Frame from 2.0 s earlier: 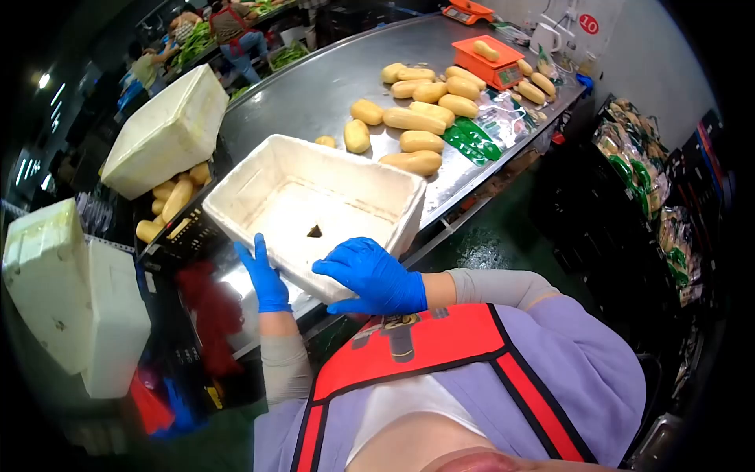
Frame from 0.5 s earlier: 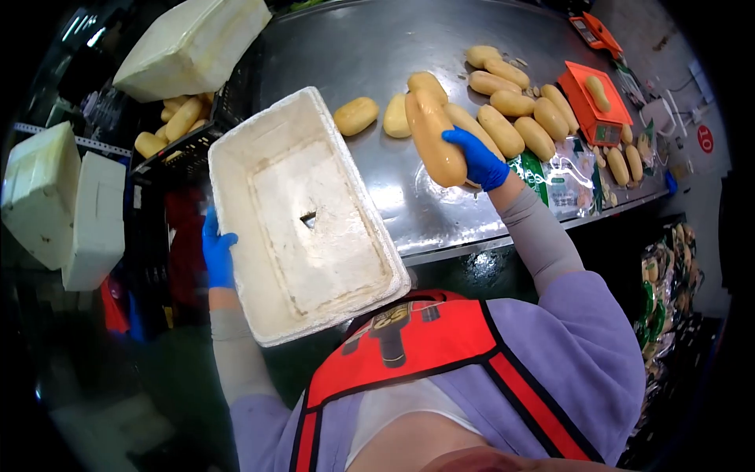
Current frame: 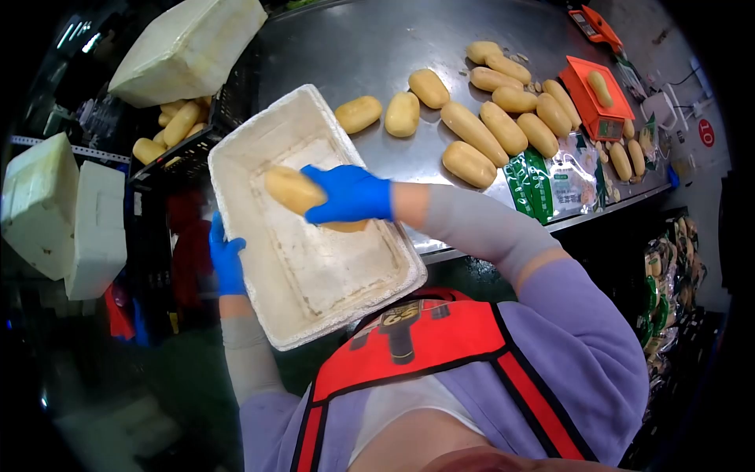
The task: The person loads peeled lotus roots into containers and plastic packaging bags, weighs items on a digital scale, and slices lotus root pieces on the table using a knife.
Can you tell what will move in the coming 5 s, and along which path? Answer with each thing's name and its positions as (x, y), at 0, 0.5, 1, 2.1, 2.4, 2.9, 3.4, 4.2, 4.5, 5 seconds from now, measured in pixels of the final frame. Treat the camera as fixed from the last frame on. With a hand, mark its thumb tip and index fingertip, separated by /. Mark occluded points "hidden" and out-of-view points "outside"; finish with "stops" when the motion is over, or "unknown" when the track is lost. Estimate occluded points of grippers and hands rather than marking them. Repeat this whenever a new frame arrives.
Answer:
white foam box: (314, 218) (316, 220) (314, 218) (316, 217) (326, 210) (331, 205) (330, 207) (333, 208) (340, 204) (357, 192)
long tapered lotus root: (313, 198) (350, 200) stops
oval golden lotus root: (357, 114) (357, 114) (356, 105) (386, 139) stops
short pale lotus root: (402, 114) (402, 114) (402, 114) (397, 111) (314, 107) (346, 236) stops
small stubby lotus root: (429, 87) (429, 87) (429, 87) (429, 87) (429, 87) (429, 87) (425, 84) (340, 192) stops
plump lotus root: (468, 164) (468, 164) (468, 164) (468, 164) (468, 164) (468, 164) (468, 164) (468, 164) (462, 159) (391, 200)
left hand: (242, 244)/(220, 212) (243, 245)/(220, 216) (245, 242)/(221, 214) (247, 239)/(224, 211) (256, 234)/(233, 204) (257, 230)/(233, 201) (257, 232)/(233, 203) (257, 228)/(231, 200) (266, 217)/(239, 187) (278, 196)/(256, 166)
right hand: (312, 220)/(313, 176) (317, 125)/(312, 94) (359, 118)/(345, 89) (389, 119)/(409, 91) (331, 132)/(323, 83) (297, 203)/(277, 178) (427, 101)/(429, 69) (350, 179)/(337, 143) (464, 181)/(476, 144) (408, 234)/(375, 178)

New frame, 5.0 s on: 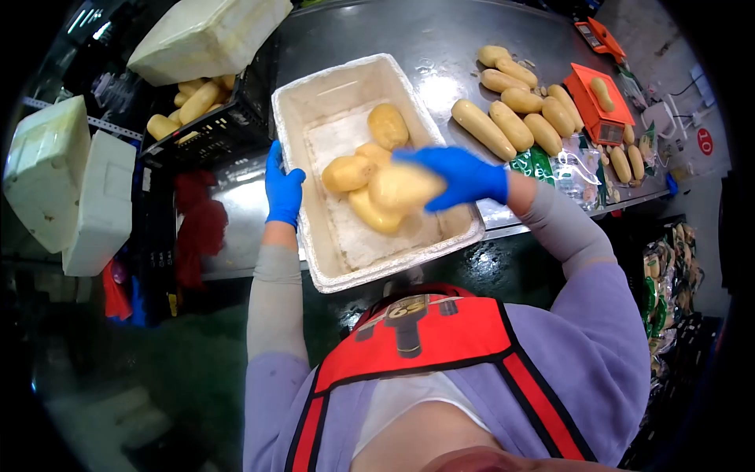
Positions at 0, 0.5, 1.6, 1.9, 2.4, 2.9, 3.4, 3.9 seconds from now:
white foam box: (375, 175) (373, 175) (415, 160) stops
plump lotus root: (406, 186) (459, 218) stops
long slender lotus root: (484, 129) (481, 122) (381, 98) stops
medium peeled lotus root: (511, 125) (511, 125) (511, 125) (506, 125) (481, 89) (393, 117) (381, 120) (381, 120)
oblong peeled lotus root: (517, 72) (517, 72) (517, 72) (517, 72) (517, 72) (517, 72) (503, 66) (509, 27)
left hand: (298, 173)/(277, 144) (298, 175)/(278, 143) (347, 164)/(322, 132) stops
right hand: (430, 209)/(401, 154) (474, 127)/(480, 99) (398, 88)/(383, 75) (501, 121)/(505, 95) (503, 108)/(487, 75) (428, 96)/(413, 74) (497, 72)/(501, 56) (525, 22)/(516, 12)

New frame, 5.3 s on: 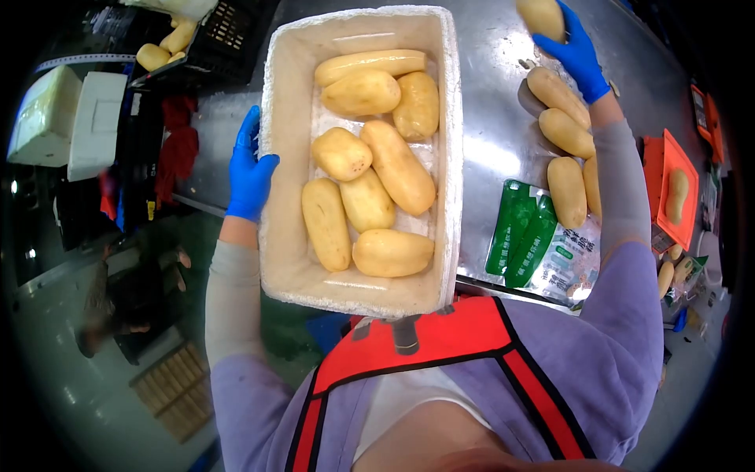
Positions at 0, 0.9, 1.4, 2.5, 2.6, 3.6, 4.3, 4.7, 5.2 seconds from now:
thick pale lotus root: (541, 17) (388, 212) stops
oval peeled lotus root: (567, 132) (562, 127) (378, 83) (378, 127) stops
pinkish tapered lotus root: (557, 96) (557, 96) (557, 96) (548, 65) (531, 50) (339, 245) stops
rounded yellow lotus root: (566, 191) (566, 191) (566, 191) (566, 191) (566, 191) (566, 191) (567, 183) (561, 184) (336, 135)
broad peeled lotus root: (592, 185) (592, 185) (592, 185) (592, 185) (592, 185) (592, 185) (600, 187) (610, 189) (529, 128)
left hand: (274, 157)/(257, 112) (272, 154)/(255, 110) (273, 153)/(256, 109) (274, 153)/(256, 109) (275, 153)/(257, 109) (383, 276)/(369, 205) (587, 209)/(544, 162) (579, 195)/(534, 154) (351, 155)/(303, 100)
right hand: (536, 36)/outside (552, 142)/(565, 106) (375, 137)/(371, 41) (539, 86)/(562, 60) (518, 72)/(538, 42) (607, 216)/(620, 201) (589, 202)/(615, 173) (598, 205)/(628, 173) (548, 161)/(549, 79)

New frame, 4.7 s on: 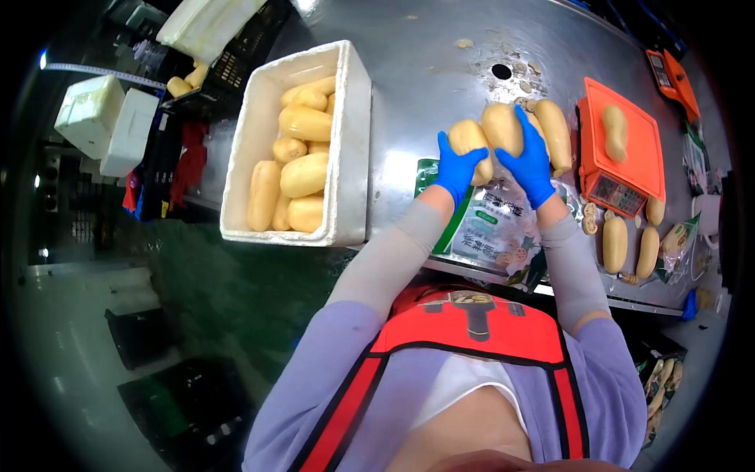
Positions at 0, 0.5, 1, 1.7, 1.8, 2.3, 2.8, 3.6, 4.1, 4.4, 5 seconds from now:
rounded yellow lotus root: (471, 150) (258, 111) (268, 118) (266, 123) stops
broad peeled lotus root: (503, 130) (336, 77) (315, 79) (327, 85) stops
large long lotus root: (554, 135) (554, 135) (554, 135) (552, 124) (554, 128) (507, 121) (434, 156) (418, 166) (518, 146) (638, 134) (637, 144)
narrow-waisted lotus root: (615, 132) (615, 132) (615, 132) (615, 132) (615, 132) (615, 132) (613, 125) (289, 208) stops
left hand: (483, 151)/(442, 132) (258, 117)/(245, 98) (277, 132)/(258, 100) (304, 120)/(285, 83) (322, 117)/(301, 75) (517, 153)/(500, 113) (438, 164)/(441, 159) (414, 190)/(422, 181) (483, 172)/(478, 142) (458, 179)/(448, 158) (446, 213)/(439, 189)
right hand: (498, 150)/(517, 110) (336, 84)/(352, 49) (308, 92)/(316, 66) (545, 128)/(569, 122) (546, 125)/(568, 120) (531, 130)/(516, 114) (605, 130)/(623, 121) (304, 214)/(286, 178) (516, 187)/(532, 156) (627, 147)/(654, 144) (519, 143)/(537, 119)

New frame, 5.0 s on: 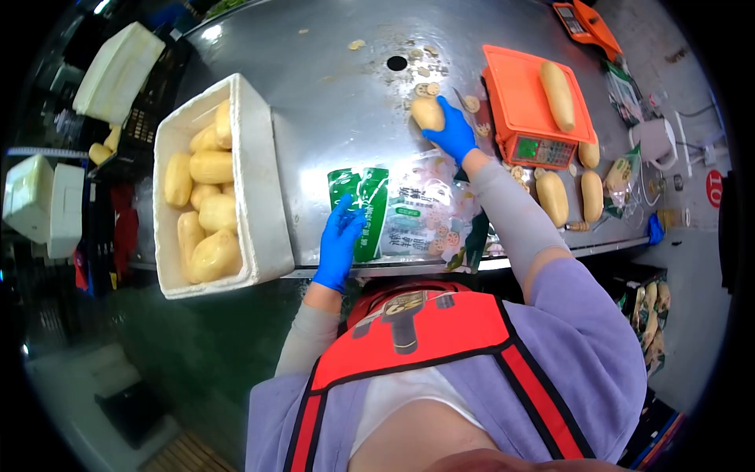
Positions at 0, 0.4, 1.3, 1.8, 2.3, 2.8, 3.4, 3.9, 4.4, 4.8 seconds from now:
barrel-shaped lotus root: (429, 116) (375, 113) (309, 216) (309, 219) (299, 202) (293, 211) (180, 140) (202, 122) stops
smooth oval lotus root: (551, 198) (551, 198) (551, 198) (551, 198) (551, 198) (551, 198) (551, 198) (551, 198) (559, 190) (526, 181)
left hand: (361, 221)/(350, 199) (338, 230)/(325, 203) (264, 201)/(266, 168) (254, 192)/(272, 172) (250, 200)/(261, 172) (262, 211)/(248, 181) (180, 145)/(184, 137) (195, 117)/(186, 124) (355, 111)/(326, 73) (528, 175)/(523, 170)
right hand: (425, 130)/(439, 100) (401, 100)/(368, 108) (317, 228)/(309, 178) (307, 250)/(309, 183) (318, 231)/(317, 181) (313, 254)/(311, 189) (248, 237)/(238, 188) (515, 226)/(531, 212) (551, 205)/(569, 184) (575, 201)/(586, 183)

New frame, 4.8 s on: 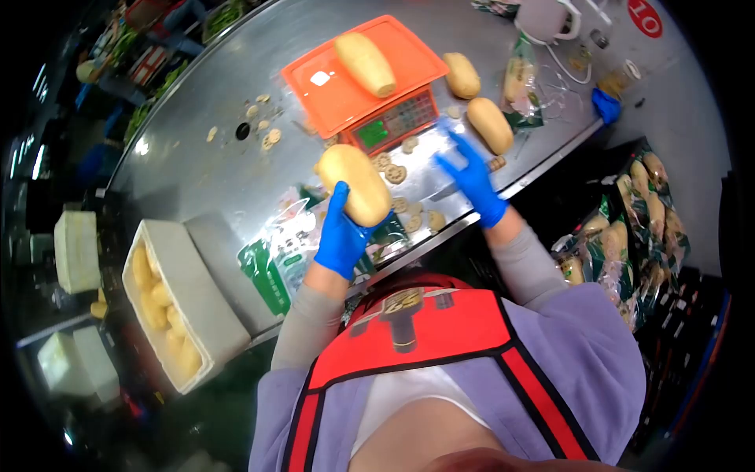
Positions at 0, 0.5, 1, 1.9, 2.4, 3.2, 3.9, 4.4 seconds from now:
large long lotus root: (365, 64) (365, 64) (365, 64) (365, 64) (365, 64) (365, 64) (358, 62) (476, 101)
smooth oval lotus root: (355, 184) (249, 239) (154, 360) (166, 342) (166, 342) (166, 342) (166, 342) hidden
stout peeled lotus root: (490, 125) (493, 111) (220, 259) (189, 282) (276, 224) (300, 201) (284, 170) (351, 74)
small oblong lotus root: (460, 76) (460, 76) (460, 76) (460, 76) (460, 75) (429, 56) (397, 45) (397, 45)
left hand: (341, 184)/(355, 171) (240, 263)/(254, 225) (155, 359)/(145, 357) (178, 292)/(195, 268) (256, 227)/(278, 204) (287, 213)/(300, 194) (278, 178)/(286, 164) (365, 73)/(325, 66)
right hand: (434, 161)/(444, 129) (493, 122)/(503, 101) (233, 240)/(231, 247) (200, 264)/(201, 280) (461, 86)/(477, 67) (457, 66)/(435, 61) (363, 85)/(356, 48) (517, 117)/(487, 107)

